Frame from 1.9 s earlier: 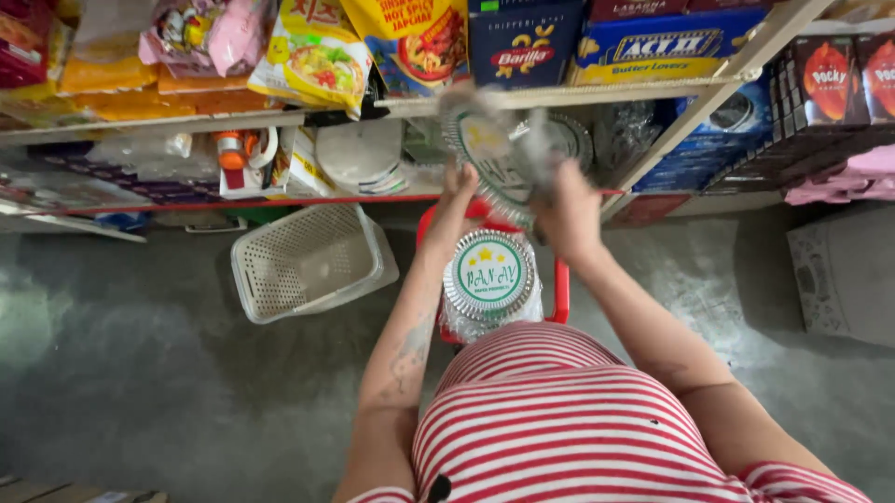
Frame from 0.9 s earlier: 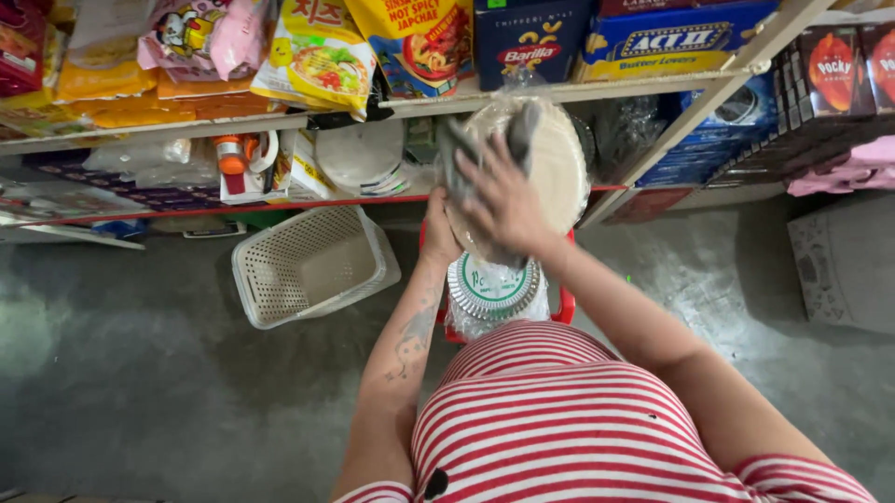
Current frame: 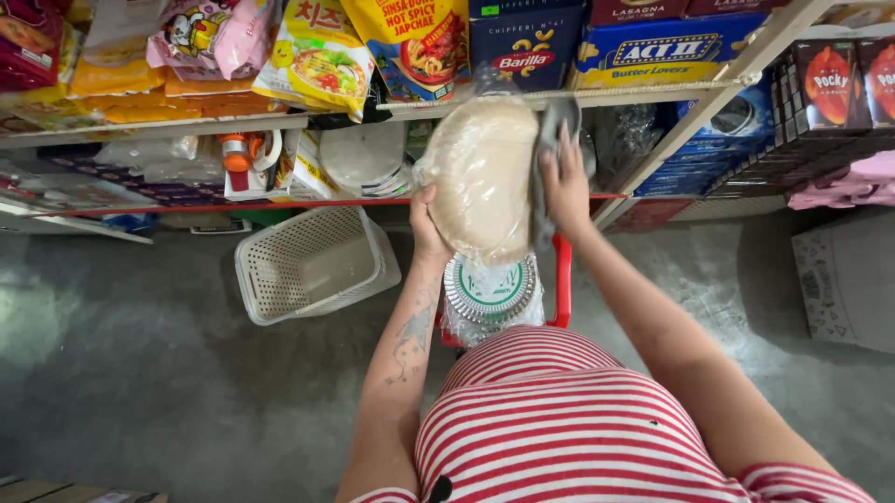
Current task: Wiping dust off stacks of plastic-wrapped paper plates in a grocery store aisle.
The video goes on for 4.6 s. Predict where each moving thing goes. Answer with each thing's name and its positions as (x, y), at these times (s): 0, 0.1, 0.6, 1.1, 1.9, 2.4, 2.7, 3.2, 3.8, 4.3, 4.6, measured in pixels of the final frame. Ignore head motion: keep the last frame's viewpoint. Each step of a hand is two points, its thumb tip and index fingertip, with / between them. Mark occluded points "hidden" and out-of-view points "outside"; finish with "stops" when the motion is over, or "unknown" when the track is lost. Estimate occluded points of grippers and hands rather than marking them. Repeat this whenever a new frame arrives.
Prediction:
plastic-wrapped pack of silver paper plates: (484, 177) (485, 176) (497, 190) (514, 171) (513, 167) (505, 159) (541, 173) (561, 174) (480, 159) (496, 220) (453, 200)
gray cleaning cloth: (554, 161) (536, 191) (537, 170) (600, 178) (526, 159) (520, 178) (528, 159) (544, 167) (518, 186) (476, 166) (516, 187)
left hand: (433, 183)/(454, 169) (432, 180)/(451, 168) (470, 179)/(487, 178) (460, 158)/(416, 146) (432, 160)/(447, 153) (418, 150)/(433, 152) (456, 157)/(470, 160) (470, 171)/(487, 177) (391, 175)/(421, 174) (425, 187)/(434, 199) (379, 187)/(400, 193)
right hand: (541, 157)/(557, 121) (512, 209)/(523, 178) (500, 179)/(521, 142) (573, 161)/(586, 150) (511, 175)/(503, 153) (498, 212)/(495, 166) (474, 180)/(472, 147) (484, 187)/(476, 155) (483, 242)/(469, 201) (411, 202)/(411, 169) (484, 160)/(513, 143)

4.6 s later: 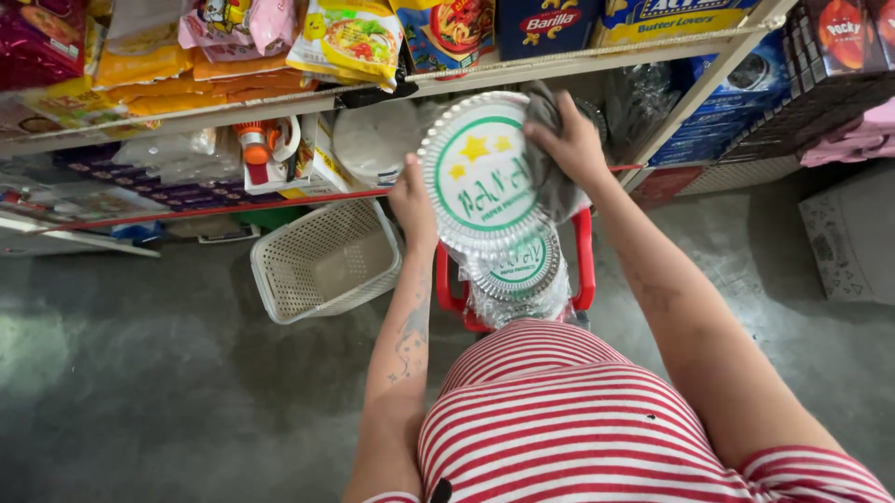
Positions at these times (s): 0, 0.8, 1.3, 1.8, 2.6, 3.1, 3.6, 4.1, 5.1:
plastic-wrapped pack of silver paper plates: (487, 173) (508, 152) (497, 153) (547, 163) (577, 150) (511, 149) (470, 165) (475, 174) (525, 187)
gray cleaning cloth: (551, 156) (579, 126) (553, 141) (593, 99) (555, 117) (582, 126) (469, 197) (508, 130) (610, 180)
left hand: (413, 163)/(432, 170) (435, 172)/(457, 155) (419, 165)/(445, 159) (470, 151)/(492, 161) (498, 150)/(507, 151) (424, 158)/(446, 163) (449, 171)/(475, 171) (425, 196)/(447, 173) (487, 184)/(459, 178)
right hand: (519, 130)/(546, 112) (548, 106)/(556, 63) (546, 164)/(518, 138) (543, 108)/(547, 65) (507, 159)/(494, 117) (558, 141)/(572, 105) (484, 227)/(468, 207) (501, 113)/(499, 75) (579, 156)/(591, 144)

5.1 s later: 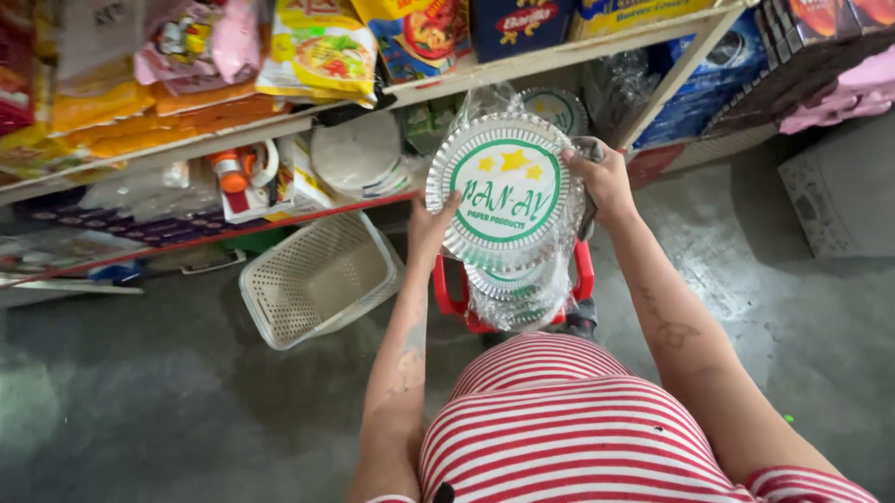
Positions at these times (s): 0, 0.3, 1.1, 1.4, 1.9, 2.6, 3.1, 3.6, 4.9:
plastic-wrapped pack of silver paper plates: (505, 191) (536, 194) (543, 127) (539, 125) (529, 105) (529, 105) hidden hidden hidden
plastic-wrapped pack of silver paper plates: (509, 277) (509, 277) (509, 277) (509, 277) (499, 238) (490, 186) (507, 153) (493, 98) (553, 132)
gray cleaning cloth: (587, 175) (599, 252) (585, 175) (584, 167) (544, 230) (555, 162) (549, 100) (553, 74) (539, 92)
left hand: (466, 192)/(437, 187) (496, 211)/(489, 218) (518, 162)/(507, 162) (520, 158)/(499, 151) (467, 267)/(462, 271) (470, 217)/(459, 200) (456, 171)/(456, 155) (411, 135)/(434, 123) (452, 145)/(473, 148)
right hand: (555, 154)/(565, 140) (569, 212)/(573, 210) (575, 155)/(583, 137) (571, 140)/(580, 137) (538, 237)/(544, 227) (542, 168)/(558, 148) (509, 97)/(537, 47) (535, 62)/(561, 15) (491, 102)/(503, 43)

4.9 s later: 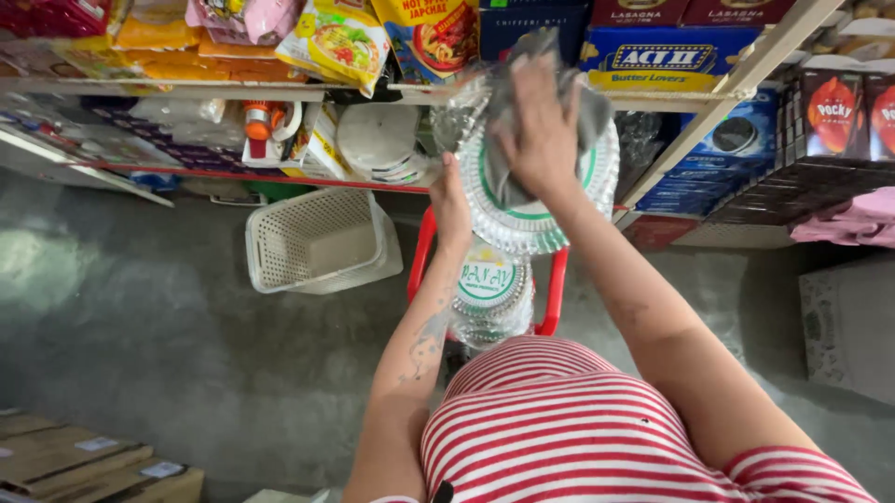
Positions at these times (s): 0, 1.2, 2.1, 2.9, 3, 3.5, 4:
plastic-wrapped pack of silver paper plates: (537, 165) (516, 136) (518, 144) (489, 142) (512, 159) (472, 143) (477, 151)
gray cleaning cloth: (540, 123) (499, 134) (496, 120) (554, 123) (530, 125) (552, 177) (474, 210)
left hand: (444, 153)/(469, 162) (439, 123)/(463, 121) (440, 132)/(453, 163) (413, 140)/(441, 143) (434, 145)/(452, 171) (400, 141)/(428, 150) (462, 157)/(468, 166)
right hand: (491, 121)/(513, 65) (436, 154)/(437, 102) (433, 142)/(454, 81) (515, 118)/(550, 71) (478, 124)/(510, 71) (543, 142)/(567, 117) (481, 220)/(473, 188)

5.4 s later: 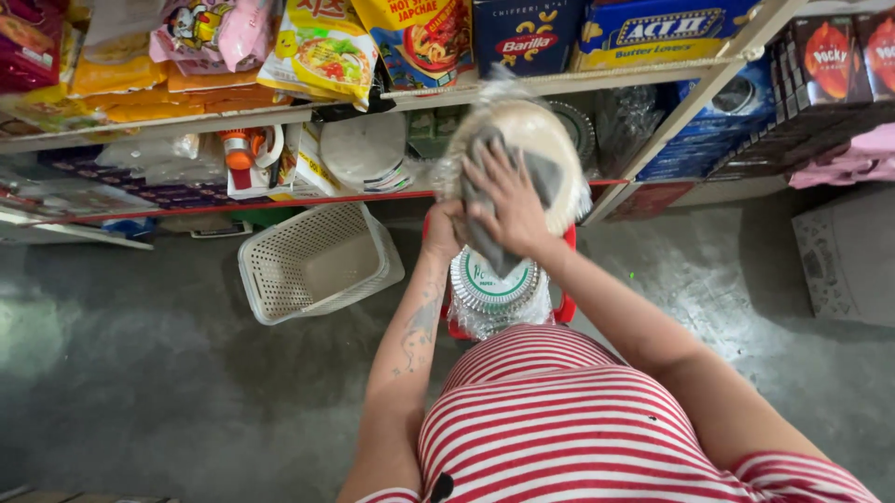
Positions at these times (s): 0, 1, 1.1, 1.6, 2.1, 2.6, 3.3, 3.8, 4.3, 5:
plastic-wrapped pack of silver paper plates: (515, 168) (515, 178) (514, 189) (465, 176) (500, 164) (489, 156) (502, 181) (514, 172) (507, 159) (532, 169)
gray cleaning cloth: (503, 193) (524, 178) (537, 159) (491, 194) (566, 156) (507, 187) (551, 154) (566, 145) (541, 172) (532, 153)
left hand: (464, 210)/(476, 200) (460, 170)/(472, 165) (466, 173)/(470, 167) (437, 143)/(461, 157) (416, 178)/(435, 177) (407, 155)/(427, 151) (438, 159)/(434, 156) (447, 177)/(468, 164) (436, 165)/(466, 159) (454, 177)/(470, 177)
right hand: (465, 209)/(463, 157) (487, 187)/(494, 144) (516, 140)/(529, 106) (498, 229)/(491, 188) (547, 139)/(577, 120) (474, 221)/(467, 180) (534, 127)/(553, 105) (558, 120)/(596, 95) (503, 208)/(505, 180) (482, 170)/(492, 122)

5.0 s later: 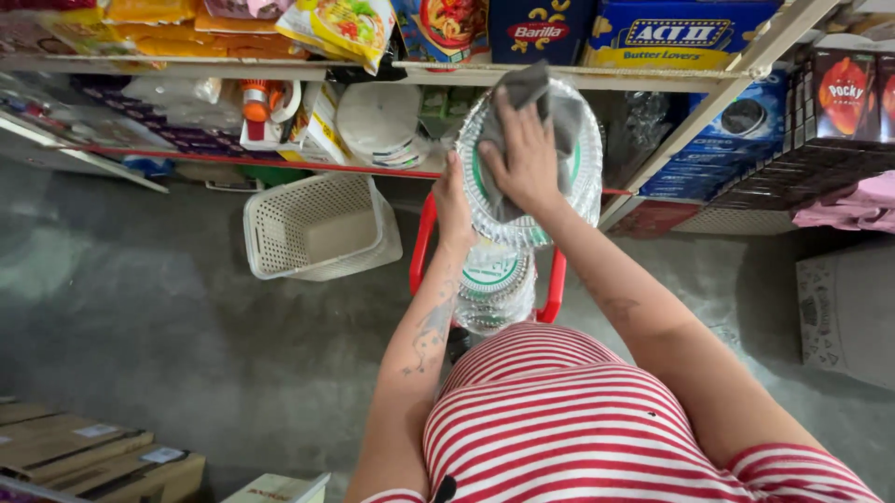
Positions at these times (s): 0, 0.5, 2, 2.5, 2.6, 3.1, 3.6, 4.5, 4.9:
plastic-wrapped pack of silver paper plates: (529, 158) (475, 161) (436, 137) (519, 187) (522, 163) (500, 152) (482, 142) (490, 165) (500, 145)
gray cleaning cloth: (529, 140) (500, 139) (468, 183) (544, 110) (494, 138) (557, 122) (556, 123) (516, 123) (501, 200)
left hand: (449, 154)/(467, 158) (391, 154)/(421, 155) (358, 142)/(385, 141) (445, 159)/(462, 163) (438, 149)/(455, 148) (420, 146)/(445, 147) (420, 143)/(430, 143) (498, 224)/(494, 202) (490, 214)/(492, 185)
right hand: (477, 150)/(493, 102) (451, 150)/(468, 104) (430, 203)/(436, 175) (486, 118)/(505, 80) (444, 162)/(448, 126) (501, 125)/(519, 83) (513, 121)/(541, 81) (496, 133)/(530, 98) (483, 148)/(504, 155)

